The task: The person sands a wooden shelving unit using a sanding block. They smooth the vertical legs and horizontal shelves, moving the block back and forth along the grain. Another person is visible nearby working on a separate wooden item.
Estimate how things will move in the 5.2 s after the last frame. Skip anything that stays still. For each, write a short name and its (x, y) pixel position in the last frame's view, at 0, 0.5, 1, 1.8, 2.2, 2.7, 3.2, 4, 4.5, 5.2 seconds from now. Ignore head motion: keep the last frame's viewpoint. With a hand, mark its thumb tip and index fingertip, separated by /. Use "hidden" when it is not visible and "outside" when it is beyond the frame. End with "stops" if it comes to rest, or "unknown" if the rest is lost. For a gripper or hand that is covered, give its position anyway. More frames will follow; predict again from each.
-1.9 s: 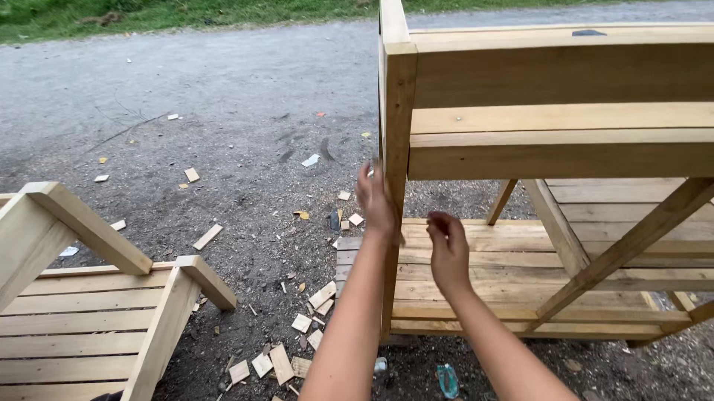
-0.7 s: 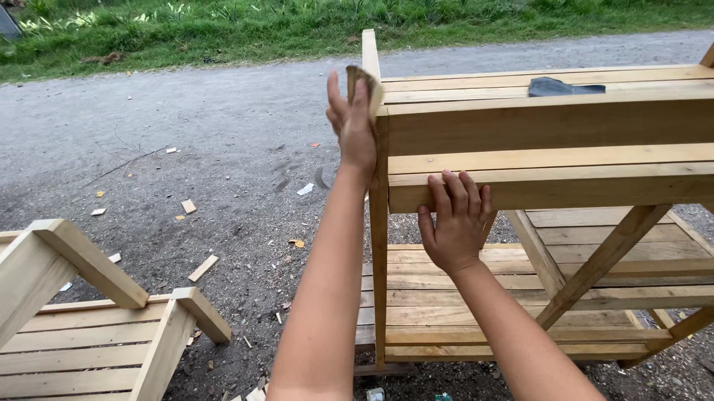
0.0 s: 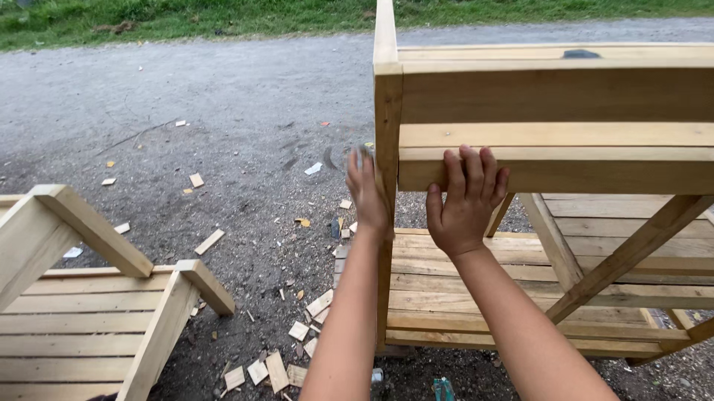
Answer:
sandpaper sheet, black with tan backing: (374, 173) (355, 151) (351, 183) (349, 225) (366, 242) (366, 248) (358, 259) (434, 227) (406, 219) (395, 244)
left hand: (361, 164)/(355, 151) (349, 160)/(338, 146) (346, 193)/(336, 183) (343, 225)/(342, 217) (356, 200)/(361, 190) (352, 203)/(362, 191) (340, 251)/(345, 253) (362, 243)/(359, 227) (379, 218)/(352, 181) (343, 220)/(338, 204)
right hand: (436, 184)/(452, 153) (425, 189)/(443, 155) (424, 201)/(441, 166) (420, 199)/(436, 163) (427, 200)/(443, 167) (425, 197)/(440, 163) (387, 265)/(392, 248) (414, 241)/(413, 224) (385, 253)/(388, 225) (411, 235)/(378, 217)

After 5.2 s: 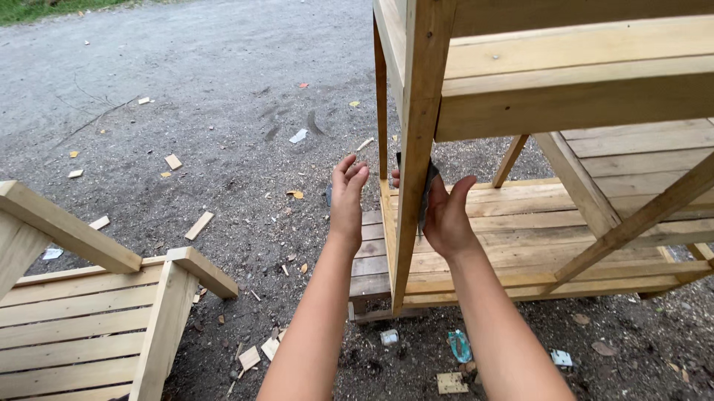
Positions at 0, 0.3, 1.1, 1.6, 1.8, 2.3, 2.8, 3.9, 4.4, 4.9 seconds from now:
sandpaper sheet, black with tan backing: (427, 187) (399, 163) (412, 206) (417, 227) (428, 228) (462, 259) (451, 214) (389, 132) (386, 143) (399, 136)
left hand: (364, 168)/(354, 153) (344, 178)/(341, 168) (353, 196)/(354, 186) (393, 195)/(399, 167) (389, 215)/(384, 192) (448, 223)/(440, 192) (411, 194)/(398, 188) (409, 165)/(397, 144) stops
right hand: (447, 174)/(403, 161) (424, 173)/(401, 171) (420, 196)/(402, 195) (395, 236)/(403, 200) (427, 221)/(416, 184) (450, 223)/(448, 199) (463, 225)/(455, 208) (397, 181)/(400, 155) (412, 169)/(419, 139) (401, 174)/(409, 149)

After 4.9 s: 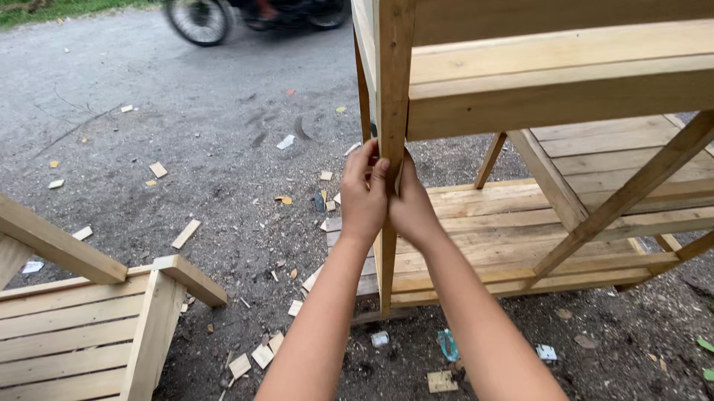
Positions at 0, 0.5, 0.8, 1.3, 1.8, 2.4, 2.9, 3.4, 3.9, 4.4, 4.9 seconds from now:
sandpaper sheet, black with tan backing: (375, 131) (353, 162) hidden hidden hidden (373, 206) (369, 232) (365, 233) (361, 162) (394, 172) (455, 159)
left hand: (386, 159)/(378, 140) (384, 169)/(377, 154) (382, 171)/(375, 163) (383, 173)/(375, 165) (385, 172)/(378, 164) (367, 196)/(359, 188) (354, 224)/(346, 212) (346, 226)/(335, 211) (350, 211)/(337, 196) (348, 188)/(334, 170) (347, 194)/(339, 178)
right hand: (377, 167)/(385, 144) (378, 200)/(385, 179) (376, 231)/(381, 200) (382, 232)/(385, 201) (383, 233)/(388, 196) (379, 225)/(384, 202) (379, 241)/(380, 211) (372, 243)/(378, 216) (379, 208)/(388, 167) (386, 197)/(398, 155) (413, 207)/(441, 178)

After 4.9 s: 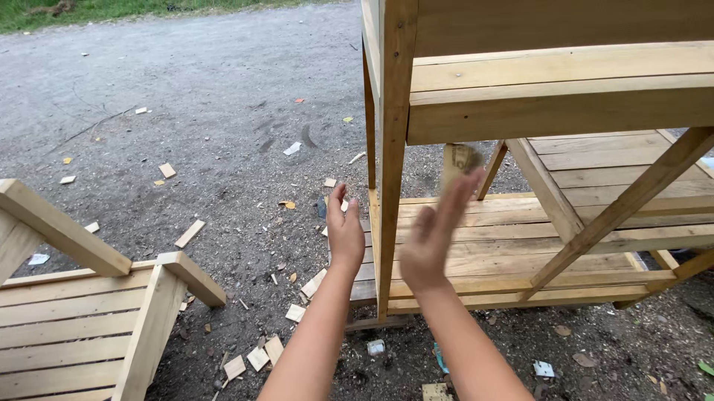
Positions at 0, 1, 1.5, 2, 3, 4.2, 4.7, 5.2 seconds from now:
sandpaper sheet, black with tan backing: (459, 169) (376, 219) (376, 211) (391, 185) (392, 194) (395, 237) (394, 237) (387, 219)
left hand: (352, 200)/(345, 185) (341, 215)/(341, 201) (355, 207)/(354, 192) (380, 199)/(381, 195) (340, 220)/(342, 216) (342, 215)/(346, 212) stops
right hand: (417, 214)/(445, 187) (385, 189)/(391, 171) (389, 190)/(415, 163) (406, 178)/(433, 152) (414, 173)/(409, 170) (407, 214)/(391, 216) (408, 210)/(396, 208) (395, 203)/(406, 192)

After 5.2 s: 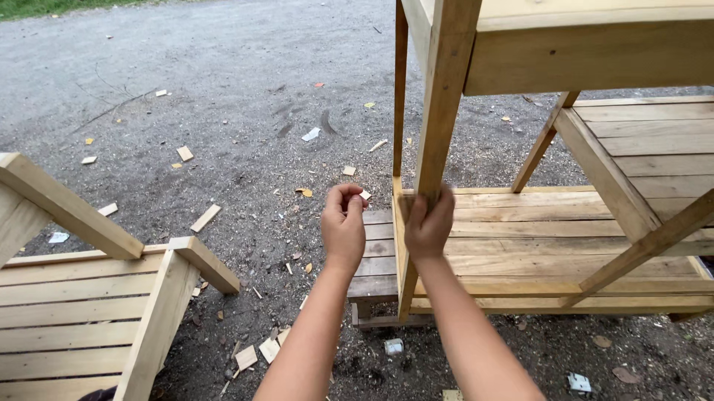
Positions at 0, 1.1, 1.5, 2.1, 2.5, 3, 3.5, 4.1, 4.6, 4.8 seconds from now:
sandpaper sheet, black with tan backing: (411, 205) (436, 190) (451, 222) (448, 235) (483, 161) (435, 273) (431, 275) (424, 271) (419, 270) (427, 247)
left hand: (358, 196)/(362, 193) (352, 171)/(356, 167) (349, 171)/(354, 169) (363, 188)/(369, 186) (366, 186)/(372, 183) (367, 226)/(372, 224) (379, 238)/(384, 235) (385, 231)/(390, 228) (381, 228)/(386, 225) (383, 221)/(388, 219)
right hand: (421, 187)/(433, 175) (416, 164)/(445, 155) (437, 188)/(469, 188) (436, 203)/(463, 204) (446, 177)/(472, 175) (421, 246)/(444, 248) (417, 250)/(435, 255) (447, 254)/(423, 248) (454, 243)/(431, 239) (446, 241)/(423, 245)

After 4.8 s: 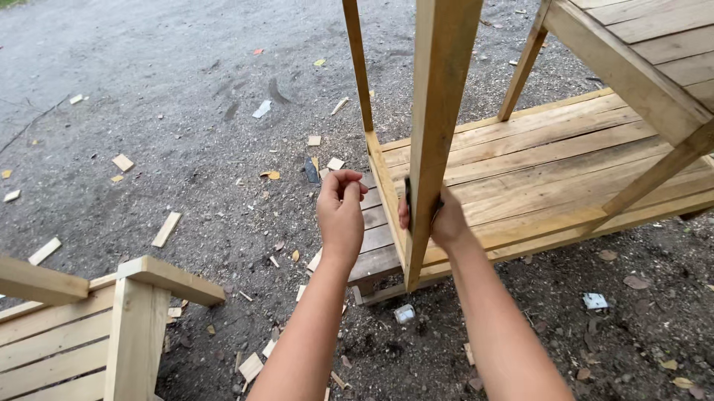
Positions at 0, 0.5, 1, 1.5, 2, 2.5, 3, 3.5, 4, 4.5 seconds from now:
sandpaper sheet, black with tan backing: (411, 200) (410, 214) (420, 242) (428, 71) (414, 83) (404, 101) (401, 165) (524, 227) (584, 215) (694, 122)
left hand: (354, 181)/(359, 178) (345, 184)/(350, 181) (343, 192)/(347, 188) (347, 159)/(353, 154) (351, 119)/(358, 115) (356, 113)/(361, 110) (386, 143)/(373, 122) (501, 183)/(477, 154) (547, 156)/(537, 160) (630, 126)/(583, 93)
right hand: (430, 188)/(406, 199) (414, 194)/(404, 210) (416, 224)/(411, 214) (439, 119)/(417, 117) (418, 107)/(415, 97) (381, 121)/(423, 82) (392, 181)/(408, 126) (515, 190)/(466, 169) (625, 201)/(578, 185) (681, 110)/(676, 71)

